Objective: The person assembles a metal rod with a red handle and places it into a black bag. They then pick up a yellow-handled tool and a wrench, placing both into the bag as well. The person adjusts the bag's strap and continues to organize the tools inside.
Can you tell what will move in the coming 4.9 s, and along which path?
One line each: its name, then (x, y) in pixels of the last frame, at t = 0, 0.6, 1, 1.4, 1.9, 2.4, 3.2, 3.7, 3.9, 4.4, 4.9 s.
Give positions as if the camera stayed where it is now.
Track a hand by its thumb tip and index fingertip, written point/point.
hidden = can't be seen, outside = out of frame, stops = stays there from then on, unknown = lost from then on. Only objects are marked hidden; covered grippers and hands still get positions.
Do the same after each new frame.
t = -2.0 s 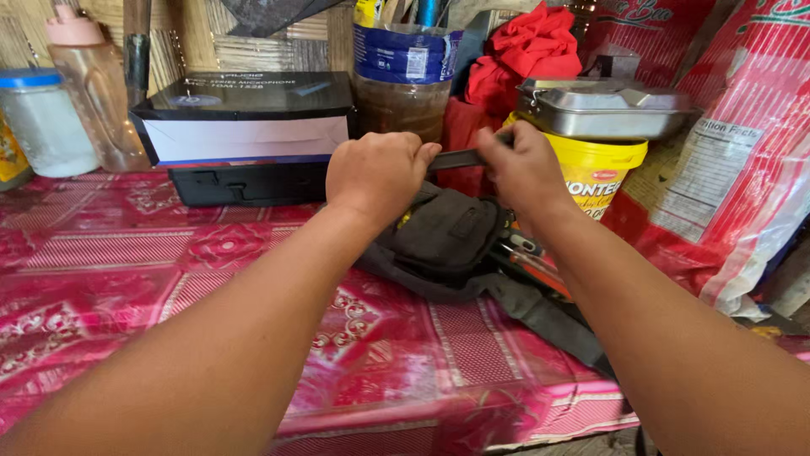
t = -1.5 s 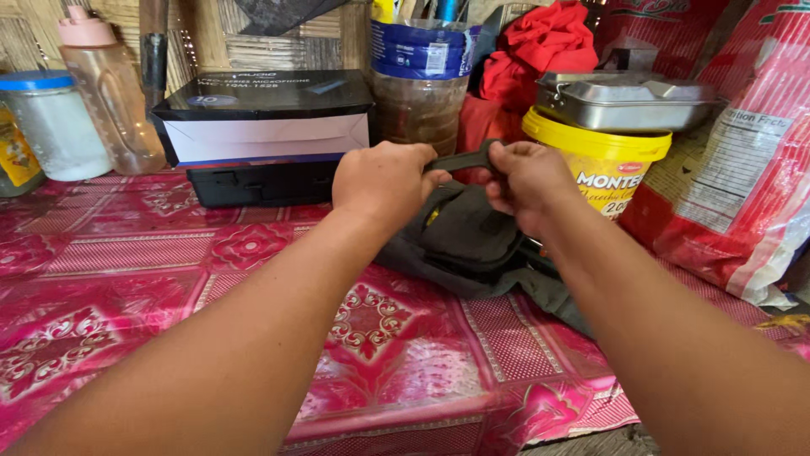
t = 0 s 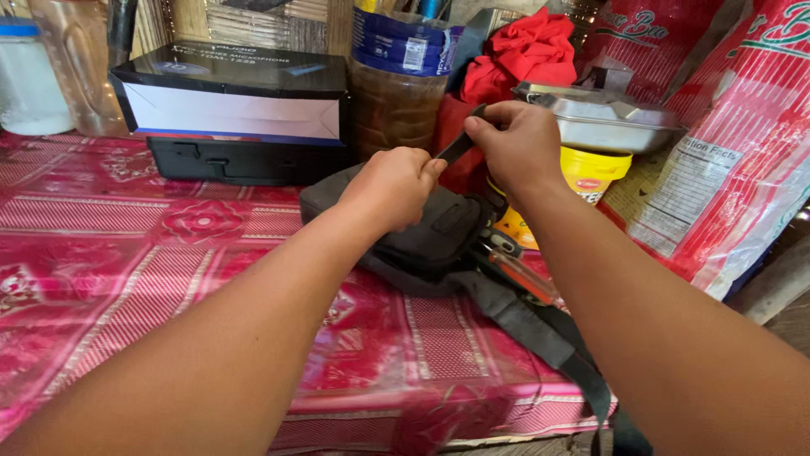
dark metal open-end wrench: (451, 152) (479, 170) (482, 177) (496, 175) (500, 184) (504, 181) (508, 182) (501, 165) (500, 163) (505, 161) (469, 176)
left hand: (443, 162)/(425, 194) (479, 178)/(459, 193) (462, 166)/(451, 187) (477, 175)/(449, 173) (472, 173)/(444, 157) (452, 150)/(438, 156) (449, 181)/(439, 167) (447, 128)/(441, 147) (449, 134)/(435, 152) (499, 167)/(486, 119) (443, 190)/(428, 189)
right hand: (468, 122)/(472, 122) (490, 164)/(476, 143) (509, 171)/(517, 179) (506, 190)/(511, 183) (519, 191)/(520, 207) (518, 181)/(526, 207) (524, 180)/(530, 199) (522, 170)/(528, 185) (520, 167)/(528, 183) (514, 159)/(527, 172) (488, 183)/(486, 170)

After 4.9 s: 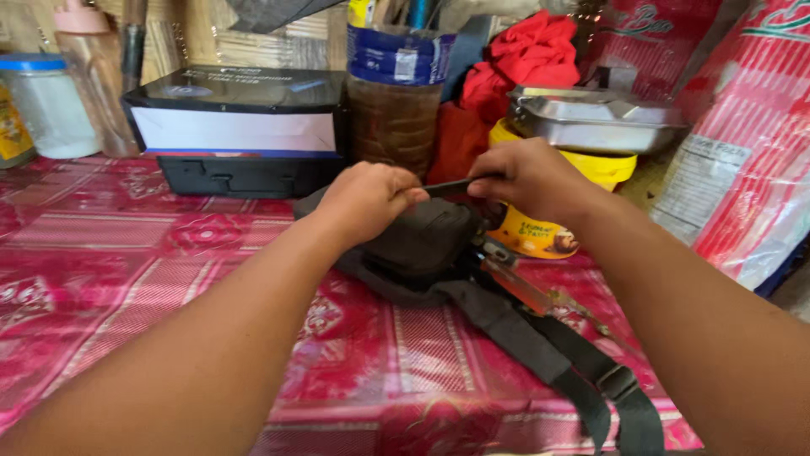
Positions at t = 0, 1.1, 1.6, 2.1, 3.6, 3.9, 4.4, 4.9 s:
dark metal open-end wrench: (453, 184) (394, 165) (403, 168) (397, 184) (487, 173) (515, 152) (493, 173) (482, 173)
left hand: (426, 198)/(413, 198) (377, 174)/(379, 196) (379, 172)/(362, 199) (369, 174)/(363, 193) (431, 141)/(432, 158) (397, 110)/(409, 117) (472, 191)/(459, 186) (478, 181)/(458, 177)
right hand: (473, 190)/(471, 177) (412, 137)/(450, 122) (439, 121)/(446, 143) (422, 201)/(432, 184) (520, 194)/(518, 199) (529, 178)/(529, 184) (515, 186)/(515, 166) (488, 175)/(498, 185)

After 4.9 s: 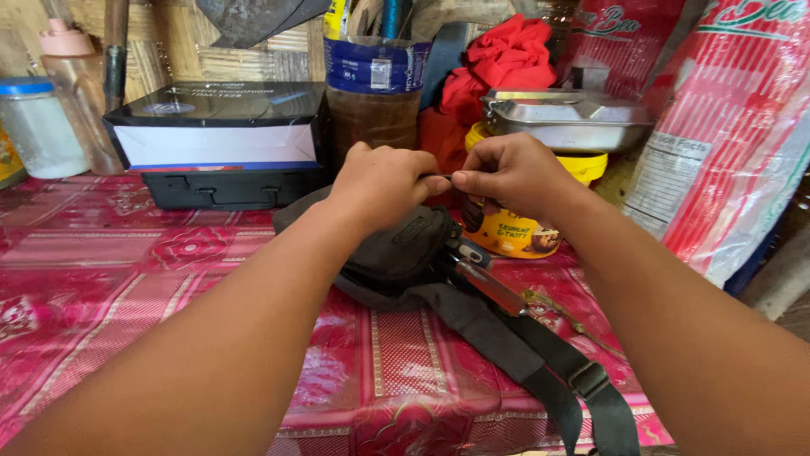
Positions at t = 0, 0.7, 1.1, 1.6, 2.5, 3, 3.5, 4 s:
dark metal open-end wrench: (449, 179) (471, 184) (494, 186) (526, 202) (553, 201) (551, 203) (541, 207) (544, 218)
left hand: (445, 186)/(427, 183) (455, 170)/(431, 190) (474, 179)/(433, 200) (519, 219)/(497, 218) (567, 219)/(533, 217) (569, 206)/(537, 214) (552, 204)/(518, 225) (537, 224)/(500, 248)
right hand: (454, 180)/(466, 189) (496, 175)/(510, 178) (510, 203)/(527, 182) (552, 207)/(553, 189) (615, 148)/(597, 168) (608, 153)/(583, 180) (576, 224)/(570, 198) (560, 230)/(565, 209)

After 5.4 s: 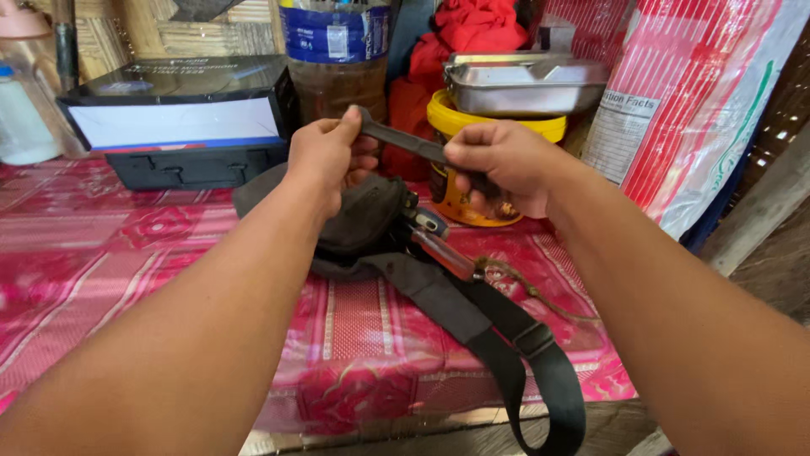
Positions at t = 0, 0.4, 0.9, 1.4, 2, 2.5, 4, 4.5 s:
dark metal open-end wrench: (425, 148) (420, 149) (382, 140) (454, 173) (423, 200) (364, 214) hidden hidden
black sling bag with strap: (335, 228) (335, 228) (335, 228) (322, 218) (331, 214) (330, 210) (308, 212) (316, 213)
left hand: (355, 109)/(365, 130) (348, 125)/(342, 155) (321, 78)/(327, 114) (402, 199)/(364, 160) (345, 143)/(340, 145) (356, 137)/(353, 149) (341, 147)/(340, 164) (372, 163)/(370, 186)
right hand: (446, 156)/(450, 166) (436, 175)/(444, 165) (402, 151)/(406, 168) (478, 182)/(488, 201) (459, 220)/(453, 196) (392, 224)/(386, 206) (357, 232)/(391, 183) (437, 213)/(486, 155)

